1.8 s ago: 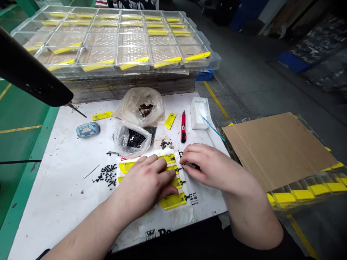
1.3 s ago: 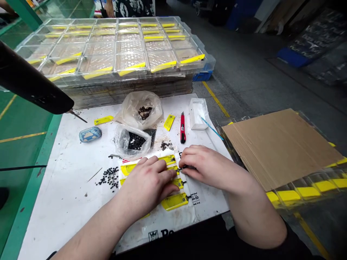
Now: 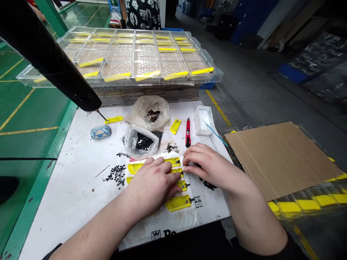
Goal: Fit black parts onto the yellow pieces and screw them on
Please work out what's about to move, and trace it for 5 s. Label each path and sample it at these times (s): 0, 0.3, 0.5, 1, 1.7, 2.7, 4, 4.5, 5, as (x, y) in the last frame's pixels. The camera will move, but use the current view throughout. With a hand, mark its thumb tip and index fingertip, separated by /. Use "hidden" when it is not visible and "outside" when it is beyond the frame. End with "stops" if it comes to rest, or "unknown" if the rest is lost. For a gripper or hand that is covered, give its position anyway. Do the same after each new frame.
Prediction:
small black clip part: hidden hidden hidden hidden hidden (171, 146) (179, 183) (184, 189) (189, 188)
left hand: (180, 188)/(179, 177) (179, 190)/(179, 177) (180, 190)/(179, 177) (181, 192)/(175, 181) (178, 187)/(166, 182) (152, 148)/(154, 156) (172, 185)/(178, 182) (174, 192)/(182, 189) (179, 193)/(171, 195)
right hand: (183, 169)/(184, 168) (182, 171)/(187, 166) (183, 170)/(188, 167) (180, 166)/(187, 164) (176, 147)/(175, 148) (174, 147)/(175, 148) (188, 179)/(180, 179) (184, 194)/(183, 188) (193, 190)/(188, 190)

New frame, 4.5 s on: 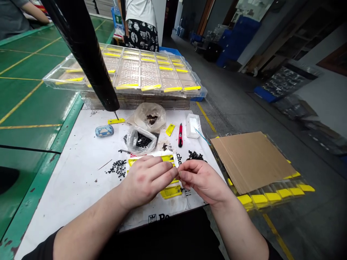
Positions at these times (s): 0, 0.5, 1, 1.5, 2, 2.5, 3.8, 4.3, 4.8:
left hand: (170, 175)/(177, 172) (173, 182)/(166, 184) (175, 185)/(167, 186) (176, 184)/(167, 186) (176, 185)/(167, 186) (176, 185)/(168, 186) (176, 183)/(177, 181) (178, 186)/(176, 182) (176, 186)/(175, 182)
right hand: (178, 174)/(177, 174) (185, 179)/(180, 179) (182, 178)/(178, 178) (180, 178)/(179, 179) (180, 179)/(177, 178) (181, 178)/(177, 179) (186, 177)/(182, 176) (183, 176)/(181, 177) (183, 177)/(179, 177)

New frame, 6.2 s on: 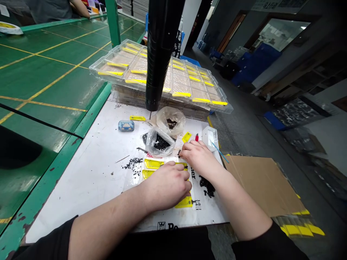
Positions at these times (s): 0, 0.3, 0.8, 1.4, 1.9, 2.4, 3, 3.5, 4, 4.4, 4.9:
small black clip part: hidden hidden (179, 154) (194, 164) (195, 169) (197, 170) (198, 180) (194, 201) (191, 201) (191, 201) (196, 202)
left hand: (191, 194)/(181, 191) (191, 192)/(181, 189) (190, 191)/(180, 188) (198, 168)/(193, 165) (200, 169)/(191, 173) (202, 172)/(198, 184) (203, 178)/(197, 190) (187, 207)/(182, 208) (185, 207)/(182, 206) (183, 207)/(181, 206) (188, 208)/(181, 209)
right hand: (182, 158)/(180, 158) (182, 157)/(181, 157) (184, 157)/(181, 158) (197, 162)/(195, 163) (196, 174)/(196, 168) (201, 177)/(198, 174) (203, 183)/(199, 179) (199, 205)/(196, 203) (195, 203)/(191, 202) (195, 204)/(191, 200) (199, 206)/(195, 199)

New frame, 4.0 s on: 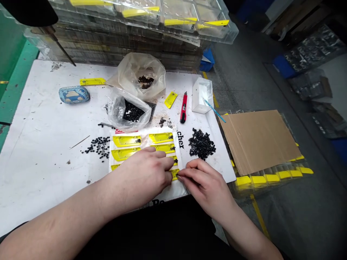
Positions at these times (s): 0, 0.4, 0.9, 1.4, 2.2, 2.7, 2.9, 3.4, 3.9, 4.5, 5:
small black clip part: hidden hidden hidden hidden hidden hidden hidden hidden hidden (162, 124) (151, 122)
left hand: (170, 182)/(167, 181) (169, 182)/(166, 182) (174, 183)/(166, 184) (177, 185)/(175, 181) (176, 185)/(173, 180) (171, 186)/(171, 182) (175, 186)/(173, 179) (126, 137)/(126, 136) (140, 133)/(136, 137) (140, 133)/(137, 134) (142, 131)/(146, 134)
right hand: (183, 176)/(178, 176) (183, 177)/(177, 173) (187, 178)/(182, 172) (190, 176)/(185, 173) (188, 173)/(183, 173) (186, 179)/(179, 176) (184, 181)/(178, 178) (172, 134)/(169, 136) (167, 127)/(167, 128) (164, 128)/(163, 129) (157, 124)/(153, 125)

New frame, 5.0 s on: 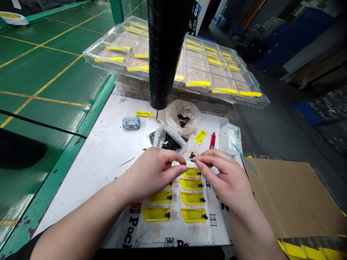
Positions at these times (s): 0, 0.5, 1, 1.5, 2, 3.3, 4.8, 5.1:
small black clip part: (192, 160) (190, 167) (194, 170) (191, 171) (189, 170) (184, 165) hidden hidden
left hand: (187, 167)/(185, 168) (198, 169)/(186, 174) (200, 171)/(191, 177) (193, 166)/(185, 170) (191, 174)/(188, 173) (188, 162)/(180, 168) (177, 165)/(172, 151) (177, 160)/(174, 147)
right hand: (197, 163)/(193, 162) (197, 173)/(192, 168) (198, 170)/(196, 169) (194, 175)/(194, 171) (191, 175)/(190, 161) (193, 173)/(192, 166) (198, 158)/(196, 153) (202, 155)/(198, 153)

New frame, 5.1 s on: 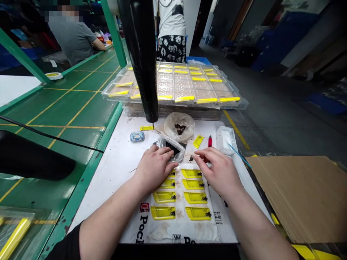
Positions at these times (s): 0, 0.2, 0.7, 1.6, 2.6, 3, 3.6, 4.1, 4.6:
left hand: (177, 163)/(174, 153) (176, 161)/(175, 152) (157, 147)/(154, 147) (149, 146)/(150, 147) (157, 141)/(159, 143) (154, 139)/(155, 141) (174, 162)/(174, 155) (176, 161)/(176, 151) (175, 157)/(175, 150)
right hand: (196, 156)/(194, 155) (199, 153)/(197, 153) (185, 148)/(185, 148) (195, 147)/(193, 147) (189, 153)/(188, 153) (190, 154)/(186, 152) (182, 162)/(178, 153) (182, 162)/(179, 152) (186, 146)/(185, 141)

